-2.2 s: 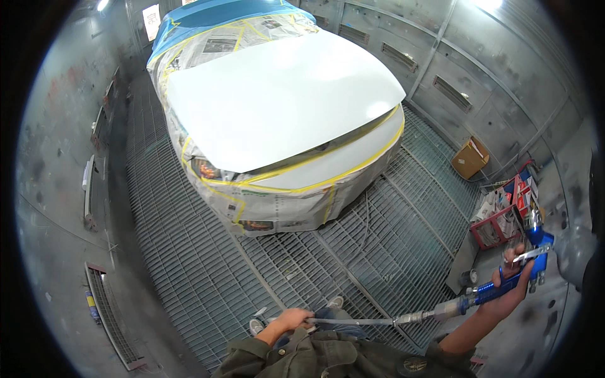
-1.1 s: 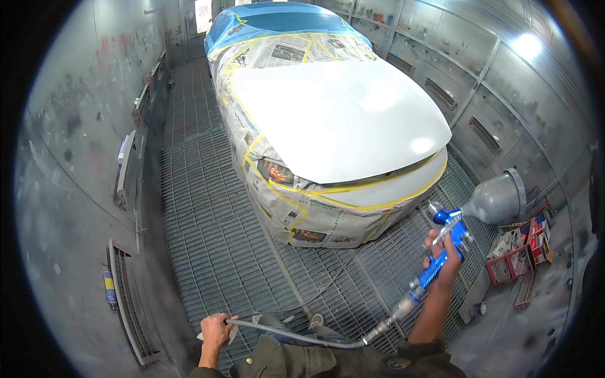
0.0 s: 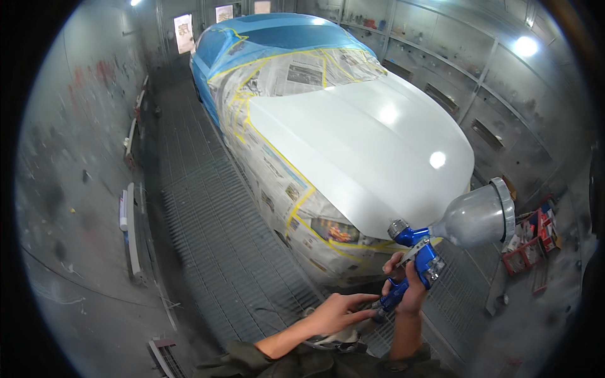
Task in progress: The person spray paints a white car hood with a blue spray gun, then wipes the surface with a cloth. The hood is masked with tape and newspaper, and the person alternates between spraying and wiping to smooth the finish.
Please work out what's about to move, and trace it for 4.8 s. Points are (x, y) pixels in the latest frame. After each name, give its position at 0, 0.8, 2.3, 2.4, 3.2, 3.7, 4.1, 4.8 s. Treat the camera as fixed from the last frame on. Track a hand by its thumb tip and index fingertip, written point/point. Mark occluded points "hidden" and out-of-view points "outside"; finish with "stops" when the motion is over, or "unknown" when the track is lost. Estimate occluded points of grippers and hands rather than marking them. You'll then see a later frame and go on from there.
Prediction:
blue spray gun with gray cup: (424, 253) (251, 157) (211, 115) (213, 115) (203, 173) (216, 210) (246, 229) (249, 167)
gray air hose: (336, 345) (246, 262) hidden hidden (162, 166) (170, 190) (177, 208) (189, 216)
white cloth: (340, 335) (249, 248) (197, 149) (199, 148) (207, 160) (203, 175) (214, 184) (177, 185)
left hand: (370, 314)/(373, 300) (260, 222)/(267, 219) (206, 129)/(211, 133) (208, 130)/(212, 132) (227, 152)/(224, 164) (182, 202)/(193, 196) (209, 214)/(207, 204) (199, 238)/(204, 242)
right hand: (412, 262)/(397, 256) (243, 169)/(239, 175) (206, 120)/(217, 116) (207, 120)/(219, 115) (199, 168)/(213, 172) (206, 204)/(223, 207) (226, 231)/(249, 228) (239, 169)/(254, 177)

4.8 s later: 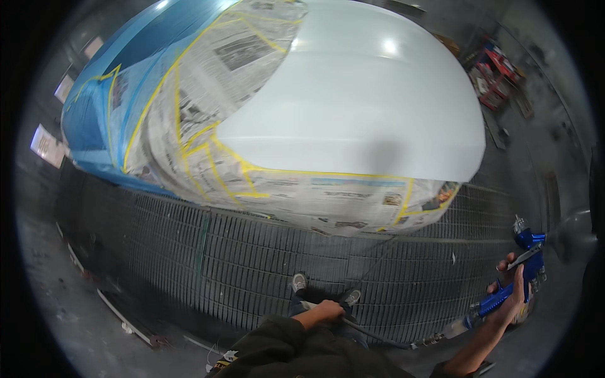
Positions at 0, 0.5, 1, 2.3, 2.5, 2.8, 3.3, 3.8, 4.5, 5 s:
blue spray gun with gray cup: (533, 255) (298, 194) (367, 188) (435, 165) (344, 138) (278, 101) (430, 118) (452, 129) (335, 97) (215, 97)
gray air hose: (372, 335) (274, 314) (315, 309) (377, 305) (339, 304) (321, 288) (411, 276) (366, 263) (290, 240) (241, 232)
white cloth: (292, 329) (238, 327) (261, 324) (307, 314) (285, 316) (278, 313) (307, 293) (282, 265) (250, 263) (233, 280)
left hand: (339, 321)/(343, 316) (247, 317)/(248, 312) (273, 314)/(273, 309) (319, 301)/(319, 294) (291, 304)/(292, 295) (282, 302)/(281, 294) (341, 290)/(342, 284) (308, 272)/(311, 268) (255, 254)/(258, 248) (234, 270)/(237, 265)
right hand: (522, 265)/(516, 254) (288, 206)/(285, 210) (358, 198)/(356, 210) (429, 180)/(428, 185) (338, 154)/(342, 161) (276, 113)/(280, 121) (429, 128)/(429, 133) (447, 136)/(448, 145) (332, 103)/(335, 108) (215, 102)/(217, 104)

